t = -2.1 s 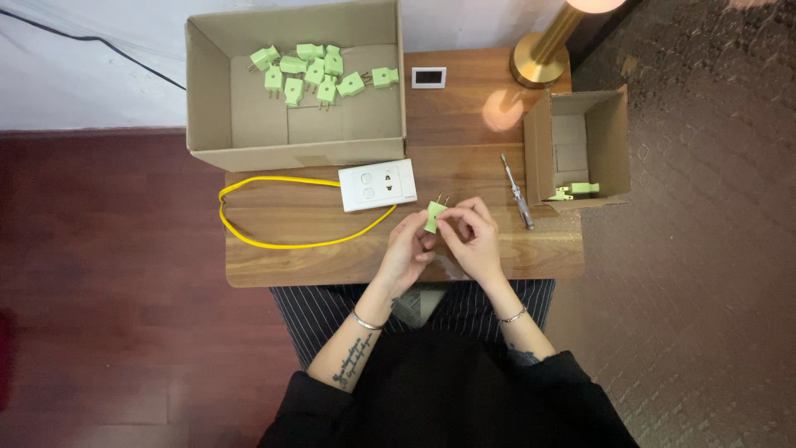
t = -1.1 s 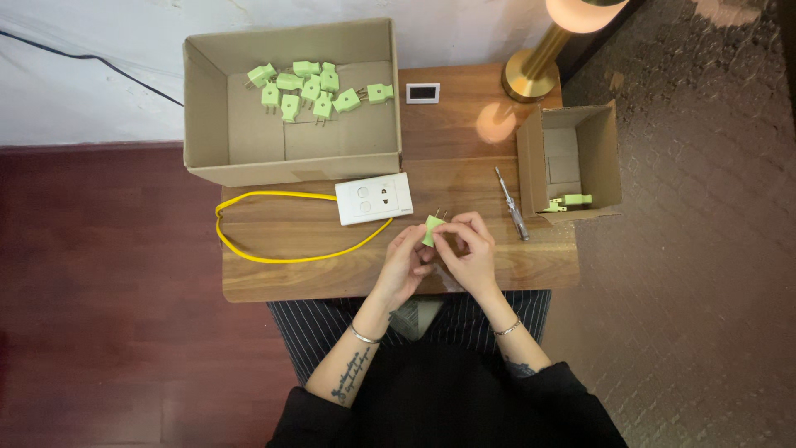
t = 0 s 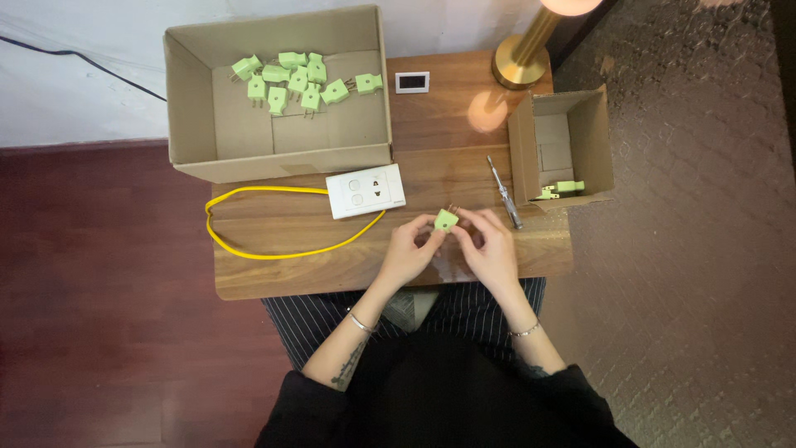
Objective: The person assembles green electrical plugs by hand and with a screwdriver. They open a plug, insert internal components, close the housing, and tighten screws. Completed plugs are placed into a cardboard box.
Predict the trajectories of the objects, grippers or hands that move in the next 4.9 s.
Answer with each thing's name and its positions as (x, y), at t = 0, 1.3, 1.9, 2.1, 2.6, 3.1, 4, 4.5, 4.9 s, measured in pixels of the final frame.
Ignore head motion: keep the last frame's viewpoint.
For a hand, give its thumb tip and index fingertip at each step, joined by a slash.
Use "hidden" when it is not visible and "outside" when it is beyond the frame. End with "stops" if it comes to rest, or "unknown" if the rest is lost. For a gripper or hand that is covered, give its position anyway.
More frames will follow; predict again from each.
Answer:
green electrical plug: (445, 220) (431, 215) stops
clear-handled screwdriver: (505, 194) (479, 235) (473, 236) (473, 235) (472, 237) (469, 243) (466, 238) (464, 241) (469, 236)
left hand: (445, 233)/(449, 223) (431, 227)/(433, 220) stops
right hand: (450, 227)/(454, 211) (499, 247)/(491, 241) (491, 246)/(482, 240) (491, 246)/(481, 240) (481, 246)/(487, 242) (478, 256)/(479, 249) (472, 248)/(483, 246) (470, 254)/(480, 250) (471, 241)/(491, 246)

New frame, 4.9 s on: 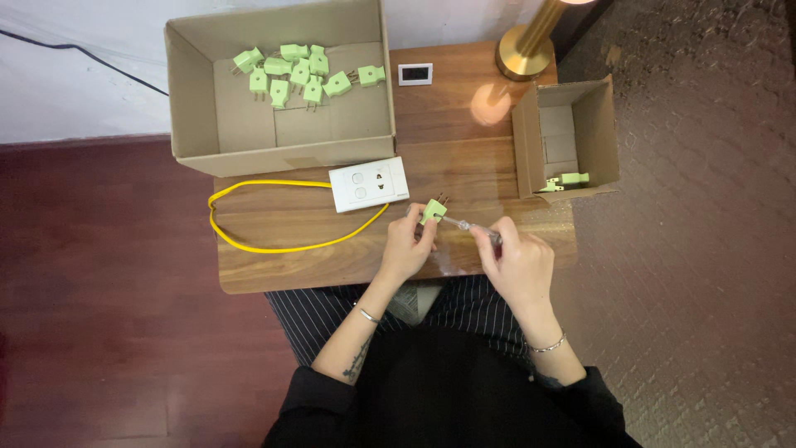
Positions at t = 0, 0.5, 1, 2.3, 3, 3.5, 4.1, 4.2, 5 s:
right hand: (474, 233)/(494, 237) (474, 239)/(478, 230) (472, 230)/(479, 236) (467, 230)/(483, 240) (473, 229)/(476, 226) stops

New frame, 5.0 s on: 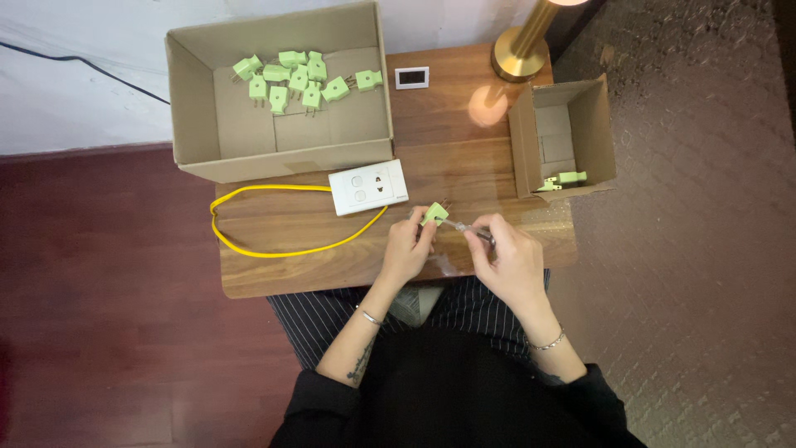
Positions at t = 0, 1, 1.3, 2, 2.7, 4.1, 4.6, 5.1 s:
clear-handled screwdriver: (469, 230) (470, 233) (470, 230) (463, 239) (465, 236) (465, 228) (467, 229) (486, 227)
right hand: (467, 234)/(474, 231) (472, 239)/(474, 235) (472, 236)/(484, 233) (460, 249)/(466, 243) (463, 243)/(471, 241) (456, 229)/(470, 229) (458, 228)/(474, 229) (494, 231)/(491, 229)

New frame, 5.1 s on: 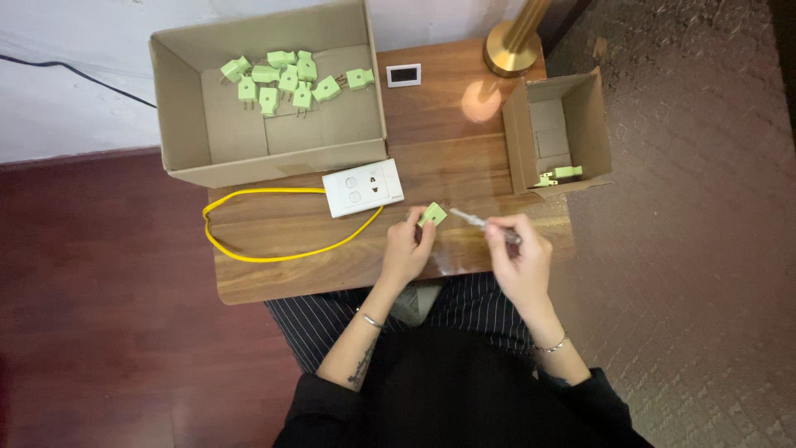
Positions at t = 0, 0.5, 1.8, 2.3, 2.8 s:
clear-handled screwdriver: (484, 225) (495, 193) (489, 199) stops
left hand: (431, 225)/(433, 216) (435, 225)/(435, 221) (563, 152)/(563, 156) (547, 160)/(550, 167) (549, 165)/(554, 167)
right hand: (491, 228)/(488, 227) (494, 207)/(505, 210) (492, 221)/(506, 212) stops

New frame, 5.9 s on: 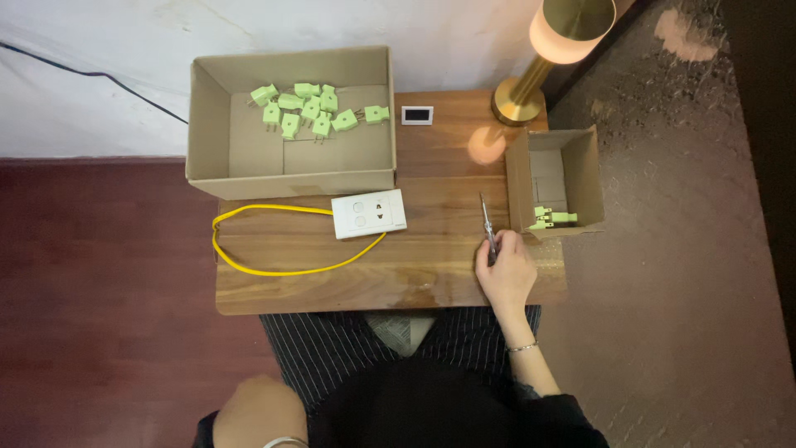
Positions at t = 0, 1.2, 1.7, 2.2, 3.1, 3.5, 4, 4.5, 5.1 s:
green electrical plug: (345, 121) (345, 121) (345, 121) (345, 121) (344, 102) (343, 94) (432, 216) (437, 247) (439, 245)

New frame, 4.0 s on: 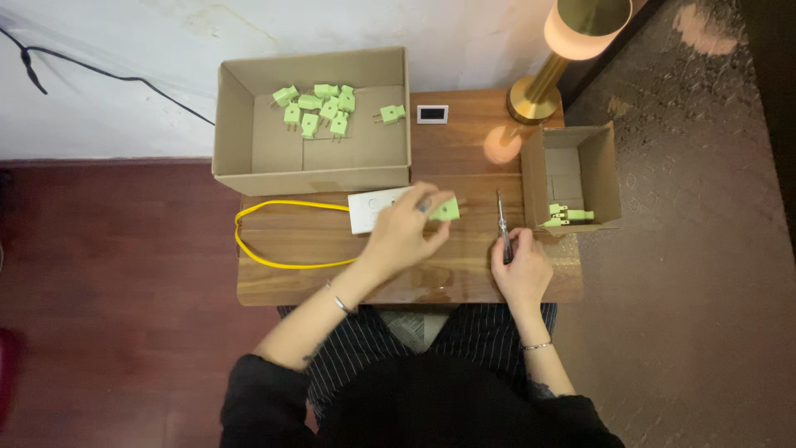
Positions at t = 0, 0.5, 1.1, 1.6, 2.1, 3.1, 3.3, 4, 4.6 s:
clear-handled screwdriver: (502, 227) (503, 227) (503, 227) (502, 229) (502, 230) (475, 233) (466, 233) stops
green electrical plug: (444, 209) (447, 241) stops
left hand: (445, 226)/(448, 200) (449, 254)/(447, 233) stops
right hand: (500, 241)/(511, 240) (501, 242)/(512, 241) (502, 242)/(512, 240) (507, 246)/(516, 245) (499, 248)/(512, 248) (460, 229)/(478, 233) (453, 227)/(472, 234) (448, 226)/(468, 235) (445, 229)/(464, 232)

